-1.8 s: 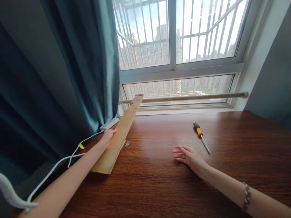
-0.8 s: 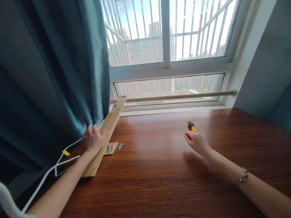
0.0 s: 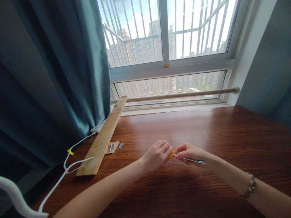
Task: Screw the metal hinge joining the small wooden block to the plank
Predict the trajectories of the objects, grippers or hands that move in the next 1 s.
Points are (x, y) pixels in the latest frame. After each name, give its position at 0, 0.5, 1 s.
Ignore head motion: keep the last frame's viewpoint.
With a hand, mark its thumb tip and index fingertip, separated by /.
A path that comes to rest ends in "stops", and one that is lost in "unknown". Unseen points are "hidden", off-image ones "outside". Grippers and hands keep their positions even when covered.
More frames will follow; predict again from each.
yellow and black screwdriver: (172, 156) (128, 150) (125, 146)
left hand: (171, 155)/(172, 151) (132, 143)/(129, 146) (129, 141)/(127, 142)
right hand: (173, 157)/(177, 159) (174, 146)/(174, 150) (170, 153)/(172, 155)

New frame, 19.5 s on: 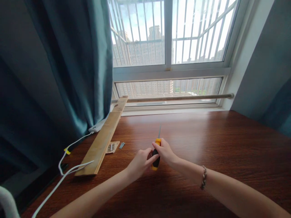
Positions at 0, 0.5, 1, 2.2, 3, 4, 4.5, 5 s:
yellow and black screwdriver: (157, 145) (193, 142) (192, 143) (191, 145) stops
bunch of small metal screws: (122, 145) (122, 145) (122, 145) (162, 141) (174, 145) (198, 130) (201, 133) (203, 134)
left hand: (158, 156)/(155, 160) (144, 158)/(143, 162) (123, 147)/(121, 148) (164, 147)/(161, 148) (179, 149)/(173, 140) (175, 146)/(171, 137) (169, 148)/(168, 144) (168, 148)/(168, 144)
right hand: (153, 142)/(156, 144) (189, 140)/(191, 144) (189, 141)/(190, 144) (166, 145)/(166, 148) (172, 145)/(175, 152) (197, 134)/(198, 134) (200, 136)/(202, 135) (205, 134)/(206, 133)

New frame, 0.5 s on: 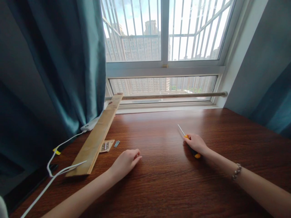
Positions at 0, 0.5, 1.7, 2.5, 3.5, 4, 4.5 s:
bunch of small metal screws: (117, 144) (117, 144) (158, 139) (170, 142) (193, 127) (196, 130) (198, 131)
left hand: (140, 156)/(139, 159) (118, 145)/(116, 146) (161, 145)/(157, 145) (175, 147)/(169, 137) (171, 144)/(168, 134) (165, 145)/(164, 141) (164, 145)/(164, 141)
right hand: (185, 137)/(186, 141) (185, 138)/(186, 140) (162, 143)/(162, 146) (168, 142)/(171, 149) (193, 131)/(193, 131) (196, 133)/(197, 132) (200, 131)/(201, 130)

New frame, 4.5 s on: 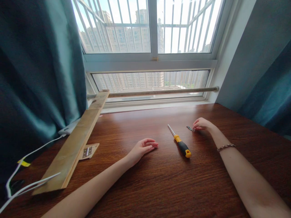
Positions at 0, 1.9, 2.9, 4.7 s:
long wooden plank: (80, 137) (93, 131) (161, 127) (163, 129)
left hand: (154, 147)/(154, 142) (84, 136)/(87, 140) (157, 126)/(159, 131) (96, 154)/(83, 149)
right hand: (192, 128)/(193, 127) (102, 145)/(108, 142) (169, 135)/(164, 132) unknown

